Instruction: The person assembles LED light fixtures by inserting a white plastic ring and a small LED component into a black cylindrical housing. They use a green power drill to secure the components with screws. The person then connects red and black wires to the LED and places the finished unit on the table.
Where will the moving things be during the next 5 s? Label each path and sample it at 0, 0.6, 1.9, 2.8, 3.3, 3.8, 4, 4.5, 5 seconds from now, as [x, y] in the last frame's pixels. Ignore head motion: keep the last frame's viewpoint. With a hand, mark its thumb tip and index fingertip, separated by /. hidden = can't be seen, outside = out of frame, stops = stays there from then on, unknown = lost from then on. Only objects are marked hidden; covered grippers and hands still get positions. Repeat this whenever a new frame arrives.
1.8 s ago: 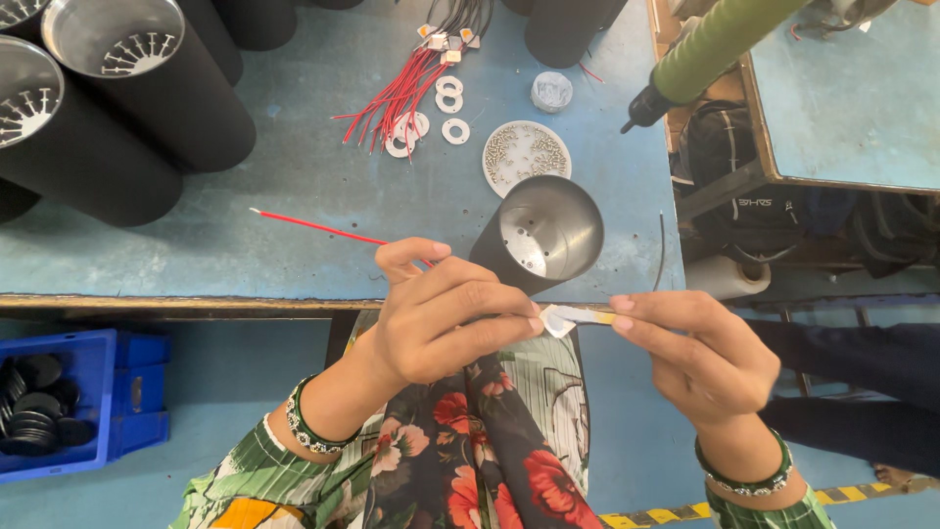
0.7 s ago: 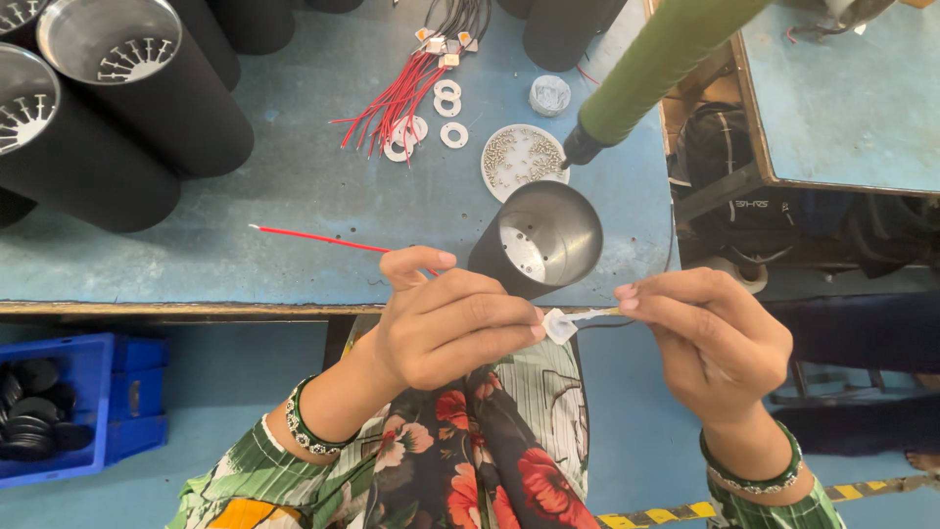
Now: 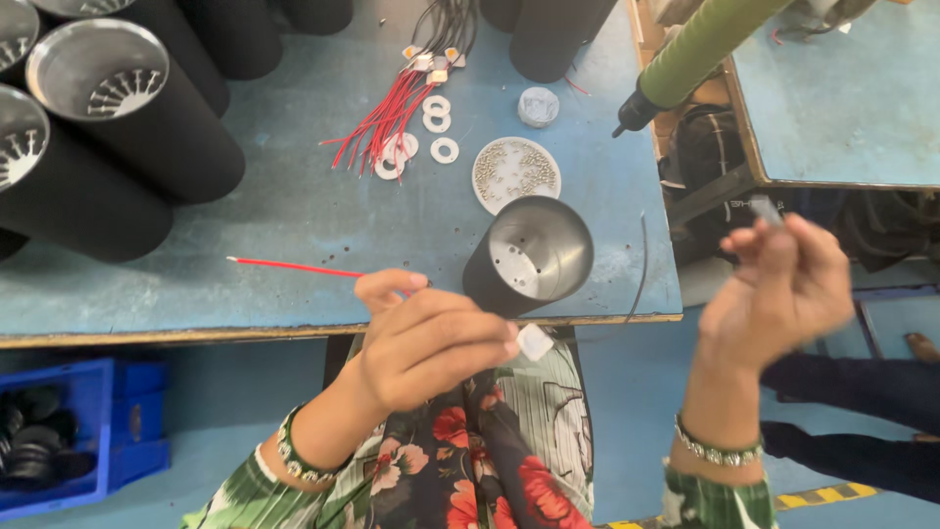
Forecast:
square LED chip with red and black wires: [533, 342] [444, 370] [507, 351] [602, 304] [565, 231] [554, 247] [556, 242] stops
small paste applicator stick: [768, 212] [573, 121] [542, 129] stops
left hand: [502, 349]/[505, 344] [426, 363]/[414, 366] [488, 352]/[480, 339] [521, 312]/[519, 285] [508, 232]/[504, 210] [501, 246]/[491, 224] [505, 230]/[496, 212] [510, 230]/[502, 214] [514, 234]/[509, 216]
right hand: [789, 229]/[792, 219] [575, 126]/[573, 118] [647, 428]/[639, 371] [657, 297]/[656, 294] [613, 259]/[619, 232] [606, 258]/[609, 242] [600, 259]/[604, 246] [603, 261]/[607, 248] [610, 256]/[614, 247]

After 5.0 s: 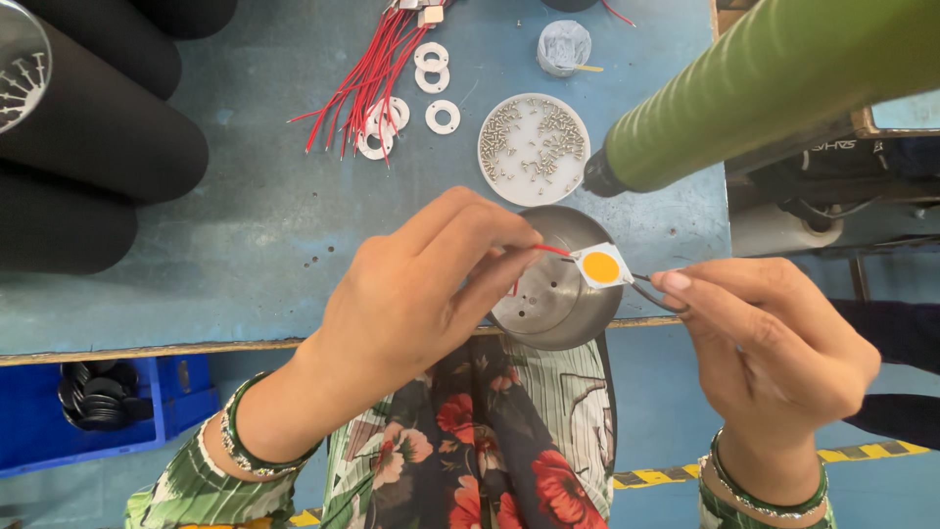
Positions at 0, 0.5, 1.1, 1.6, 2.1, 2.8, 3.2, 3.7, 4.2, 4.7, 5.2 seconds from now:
square LED chip with red and black wires: [601, 266] [597, 289] [530, 286] [526, 280] [524, 285] [559, 267] [550, 263] [541, 258] [543, 256] [545, 256] [538, 249]
left hand: [528, 259]/[519, 238] [526, 249]/[521, 236] [497, 281]/[488, 270] [499, 280]/[490, 269] [496, 285]/[487, 269] [523, 278]/[506, 268] [517, 275]/[501, 264] [510, 275]/[499, 264] [511, 276]/[500, 265] [510, 275]/[496, 254] [534, 281]/[531, 228]
right hand: [671, 271]/[678, 270] [673, 280]/[677, 272] [642, 296]/[606, 281] [629, 299]/[597, 283] [609, 292]/[593, 280] [582, 311]/[594, 268] [605, 299]/[614, 289] [591, 286]/[603, 276] [594, 263]/[605, 263] [574, 270]/[596, 266] [577, 275]/[596, 280]

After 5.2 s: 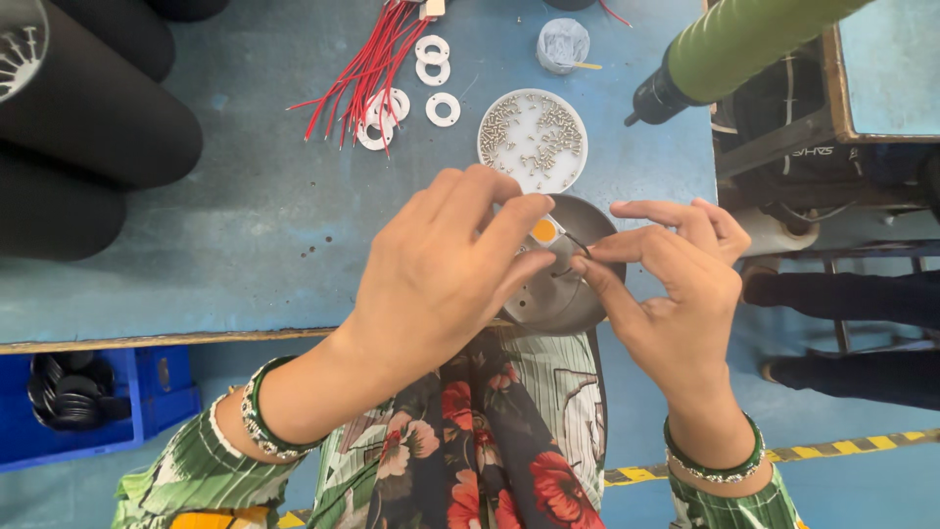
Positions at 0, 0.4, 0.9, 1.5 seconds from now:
square LED chip with red and black wires: [545, 231] [532, 264] [556, 230] [561, 255]
left hand: [542, 260]/[542, 207] [529, 281]/[520, 237] [548, 257]/[549, 214] [540, 277]/[551, 236]
right hand: [580, 258]/[599, 262] [584, 268]/[595, 262] [584, 406]/[609, 383] [557, 370]/[698, 254]

